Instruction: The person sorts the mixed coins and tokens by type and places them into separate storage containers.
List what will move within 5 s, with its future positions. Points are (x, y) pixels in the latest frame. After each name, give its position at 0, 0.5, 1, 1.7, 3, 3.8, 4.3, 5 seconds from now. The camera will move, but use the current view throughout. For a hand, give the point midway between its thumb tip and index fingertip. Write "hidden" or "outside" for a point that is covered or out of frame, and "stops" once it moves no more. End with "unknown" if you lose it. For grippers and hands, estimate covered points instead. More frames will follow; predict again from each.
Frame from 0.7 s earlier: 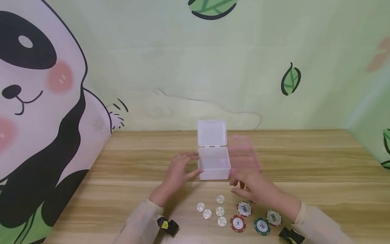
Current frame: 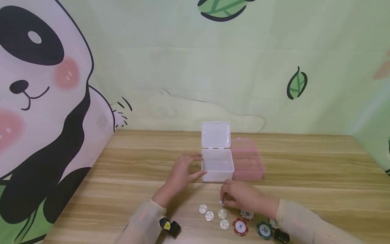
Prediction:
silver coin: (222, 202) (221, 200) (221, 199) (222, 199) (216, 164) hidden hidden hidden
right hand: (218, 195) (217, 194) (217, 194) (217, 193) (213, 161) (206, 163) (207, 164) (209, 161)

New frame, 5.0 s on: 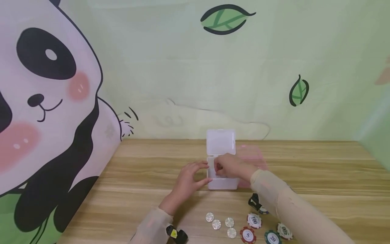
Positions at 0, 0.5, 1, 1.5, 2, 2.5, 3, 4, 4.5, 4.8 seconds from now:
silver coin: (210, 217) (210, 217) (210, 217) (210, 217) (209, 217) (208, 217) (207, 215) (208, 211) (210, 196) (212, 187)
right hand: (214, 169) (215, 166) (210, 190) (207, 208) (206, 210) (207, 209) (206, 209) (206, 203) (207, 190) (209, 182)

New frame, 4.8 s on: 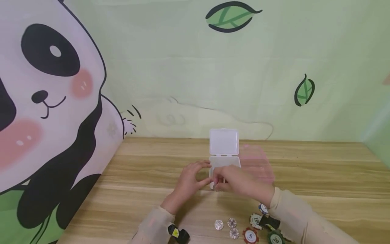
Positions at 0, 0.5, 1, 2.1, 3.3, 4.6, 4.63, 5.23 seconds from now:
silver coin: (215, 187) (219, 175) (220, 171) (220, 174) (221, 175) hidden hidden (221, 176)
right hand: (212, 181) (215, 170) (215, 166) (216, 169) (217, 167) (215, 171) (214, 172) (213, 193)

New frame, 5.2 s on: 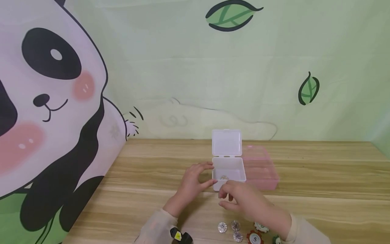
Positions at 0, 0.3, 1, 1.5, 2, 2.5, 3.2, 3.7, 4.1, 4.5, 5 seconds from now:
silver coin: (222, 227) (222, 227) (222, 227) (222, 227) (222, 226) (222, 226) (221, 230) (222, 226) (225, 209) (226, 199) (225, 181)
right hand: (216, 195) (216, 206) (216, 217) (217, 219) (218, 219) (218, 218) (216, 220) (217, 215) (220, 202) (222, 191) (221, 175)

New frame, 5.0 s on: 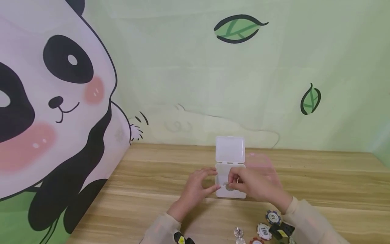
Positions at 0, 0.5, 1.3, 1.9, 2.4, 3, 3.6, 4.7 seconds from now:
silver coin: (229, 187) (227, 179) stops
right hand: (225, 181) (223, 173) (222, 176) (223, 175) (223, 174) (224, 176) (228, 197) (232, 222)

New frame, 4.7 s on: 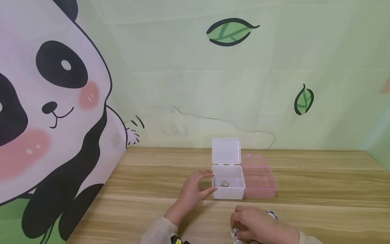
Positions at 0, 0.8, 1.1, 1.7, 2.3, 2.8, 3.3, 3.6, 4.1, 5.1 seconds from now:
silver coin: (235, 233) (235, 232) (234, 232) (234, 230) (234, 228) (236, 229) (237, 231) (237, 229) (237, 214) (234, 185)
right hand: (229, 224) (229, 225) (230, 225) (229, 224) (230, 221) (229, 219) (229, 220) (230, 217) (230, 205) (229, 178)

